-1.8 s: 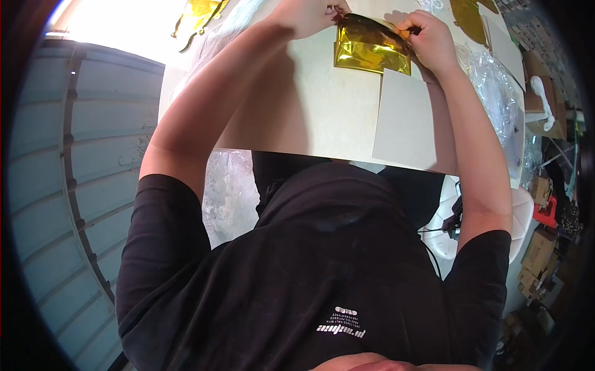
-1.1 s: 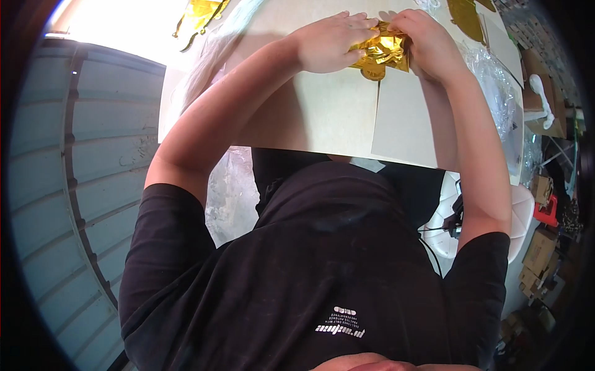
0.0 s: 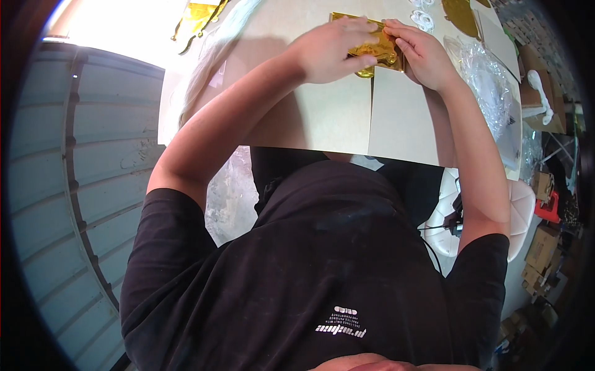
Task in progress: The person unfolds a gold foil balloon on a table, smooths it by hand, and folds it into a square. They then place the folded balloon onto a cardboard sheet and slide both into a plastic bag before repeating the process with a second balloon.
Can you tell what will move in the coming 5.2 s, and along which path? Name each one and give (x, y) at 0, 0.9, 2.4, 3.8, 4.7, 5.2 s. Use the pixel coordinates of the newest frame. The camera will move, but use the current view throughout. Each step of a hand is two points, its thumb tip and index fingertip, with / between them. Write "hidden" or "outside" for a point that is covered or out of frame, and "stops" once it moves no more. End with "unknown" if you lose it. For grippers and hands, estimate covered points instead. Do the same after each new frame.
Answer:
gold foil balloon: (372, 45) (371, 48) (365, 42) (363, 10) (419, 113) (417, 112)
left hand: (369, 59)/(374, 36) (359, 57)/(368, 34) (352, 54)/(353, 50) outside (403, 103)/(404, 98) (404, 96)/(404, 90)
right hand: (400, 40)/(387, 29) (404, 47)/(392, 36) (376, 59)/(375, 51) (383, 9)/(381, 11) (432, 104)/(426, 87) (424, 94)/(419, 92)

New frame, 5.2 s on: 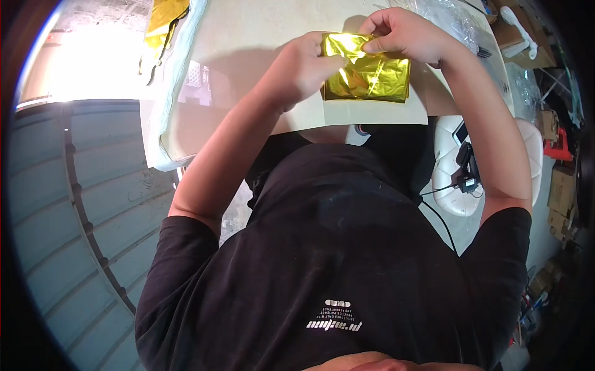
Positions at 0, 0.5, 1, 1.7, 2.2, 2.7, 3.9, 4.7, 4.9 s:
gold foil balloon: (366, 68) (358, 53) (366, 62) (369, 69) (365, 78) (368, 83) (345, 74) (338, 75) (334, 74)
cardboard sheet: (376, 108) (376, 108) (376, 108) (376, 108) (376, 108) (344, 66) (334, 74) stops
left hand: (343, 56)/(346, 50) (334, 41)/(336, 40) (346, 42)/(356, 40) (340, 46)/(347, 45) (343, 61)/(333, 47) (329, 69)/(330, 30) (337, 107)/(328, 66) stops
right hand: (367, 47)/(363, 47) (394, 33)/(392, 18) (409, 54)/(397, 47) (424, 63)/(416, 67) (400, 80)/(403, 65) (403, 84)/(408, 64) (376, 80)/(380, 56) (361, 51)/(360, 39) (362, 48)/(360, 38)

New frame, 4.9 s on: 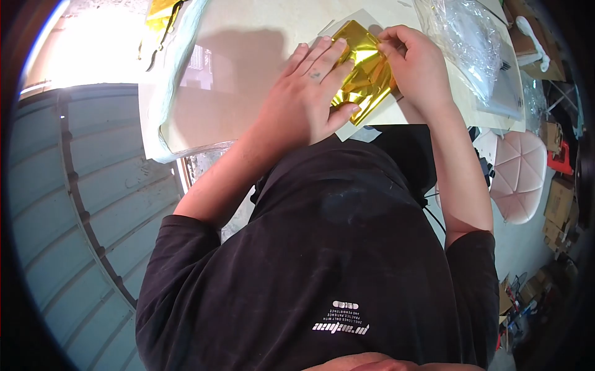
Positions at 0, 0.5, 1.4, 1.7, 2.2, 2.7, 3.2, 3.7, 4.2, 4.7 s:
gold foil balloon: (355, 71) (352, 71) (360, 68) (356, 66) (362, 63) (362, 47) (361, 64) (367, 69) (371, 71) (366, 72)
small white ribbon coil: hidden hidden outside (396, 0) (437, 81) (374, 76) hidden hidden hidden hidden
left hand: (354, 105)/(347, 64) (347, 94)/(345, 51) (343, 93)/(335, 53) (362, 117)/(363, 76) (358, 103)/(360, 88) (339, 65)/(335, 61) (354, 93)/(352, 83) (369, 108)/(383, 70) (360, 51)/(356, 23) (351, 51)/(353, 32)
right hand: (386, 47)/(385, 36) (359, 86)/(358, 40) outside outside (446, 84)/(445, 86) (387, 90)/(391, 85) (379, 123)/(375, 96) (391, 121)/(392, 100) (404, 92)/(413, 78) (397, 72)/(413, 62)

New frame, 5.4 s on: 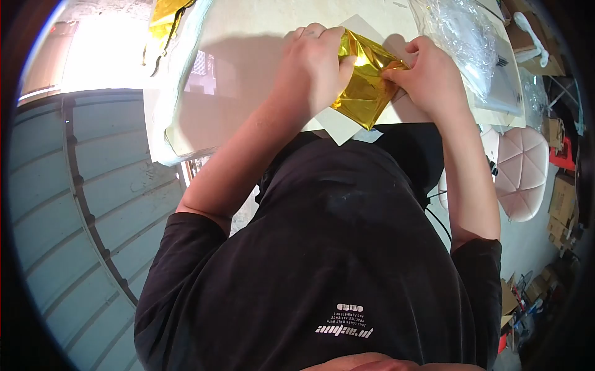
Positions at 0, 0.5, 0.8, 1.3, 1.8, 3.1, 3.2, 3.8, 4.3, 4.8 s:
gold foil balloon: (363, 78) (357, 85) (351, 87) (352, 87) (346, 89) (341, 133) (341, 133) (348, 126) (346, 132) (364, 122)
cardboard sheet: (349, 78) (349, 78) (349, 78) (330, 77) (327, 86) (328, 135) (330, 132) (339, 125) (342, 129) (361, 121)
left hand: (350, 60)/(343, 37) (347, 59)/(334, 36) (341, 58)/(337, 35) (325, 52)/(316, 18) (305, 68)/(288, 44) (335, 135)/(348, 102) (333, 132)/(348, 101) (347, 114)/(374, 85) (364, 107)/(392, 81) (339, 122)/(341, 105)
right hand: (393, 70)/(414, 51) (392, 72)/(406, 59) (391, 66)/(393, 60) (384, 72)/(384, 60) (380, 68)/(384, 55) (367, 101)/(373, 75) (373, 103)/(383, 80) (371, 136)/(374, 132) (373, 139)/(376, 136) (392, 146)/(392, 128)

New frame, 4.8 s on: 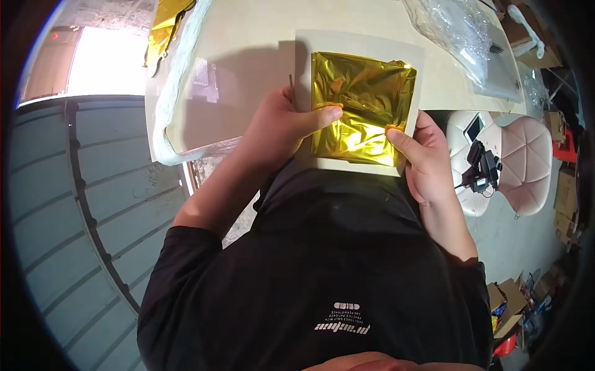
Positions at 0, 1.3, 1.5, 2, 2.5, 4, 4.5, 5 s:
gold foil balloon: (361, 108) (530, 168) (531, 167) (532, 168) (534, 169) (535, 174) (468, 135) (418, 137)
cardboard sheet: (357, 104) (527, 165) (528, 164) (530, 165) (532, 167) (534, 171) (463, 132) (415, 134)
clear plastic bag with printed text: hidden (510, 75) (510, 74) (503, 72) (508, 66) (511, 61) (322, 30) (317, 68)
left hand: (335, 106)/(337, 92) (494, 119)/(498, 109) (508, 109)/(507, 106) (495, 109)/(494, 102) (511, 83)/(502, 77) (536, 60)/(526, 51) (353, 61)/(342, 57) (324, 92)/(325, 74)
right hand: (392, 132)/(390, 113) (536, 187)/(537, 179) (537, 188)/(537, 179) (538, 189)/(540, 180) (539, 190)/(541, 182) (540, 195)/(539, 183) (491, 157)/(492, 139) (444, 148)/(442, 133)

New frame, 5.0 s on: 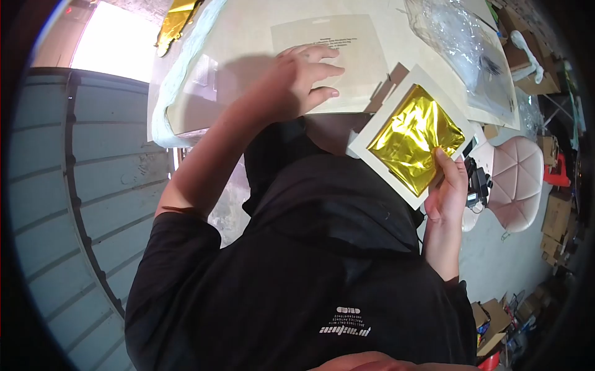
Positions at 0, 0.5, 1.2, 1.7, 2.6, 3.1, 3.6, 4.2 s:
gold foil balloon: (416, 139) (402, 140) (396, 139) (413, 132) (410, 132) (387, 135) (388, 121) (386, 119)
cardboard sheet: (414, 137) (398, 136) (391, 137) (408, 128) (407, 129) (383, 133) (387, 119) (385, 118)
clear plastic bag with printed text: (330, 60) (323, 57) (325, 49) (325, 49) (326, 46) (324, 48) (319, 60) (315, 67)
left hand: (333, 86)/(336, 70) (332, 84)/(335, 72) (348, 78)/(341, 67) (339, 102)/(335, 102) (346, 79)/(338, 65) (341, 74)/(337, 73) (337, 96)/(335, 96) (338, 106)/(335, 100)
right hand: (441, 151)/(440, 137) (429, 149)/(427, 130) (423, 146)/(419, 129) (439, 140)/(435, 124) (438, 138)/(435, 123) (414, 137)/(410, 123) (415, 127)/(414, 112) (414, 125)/(412, 112)

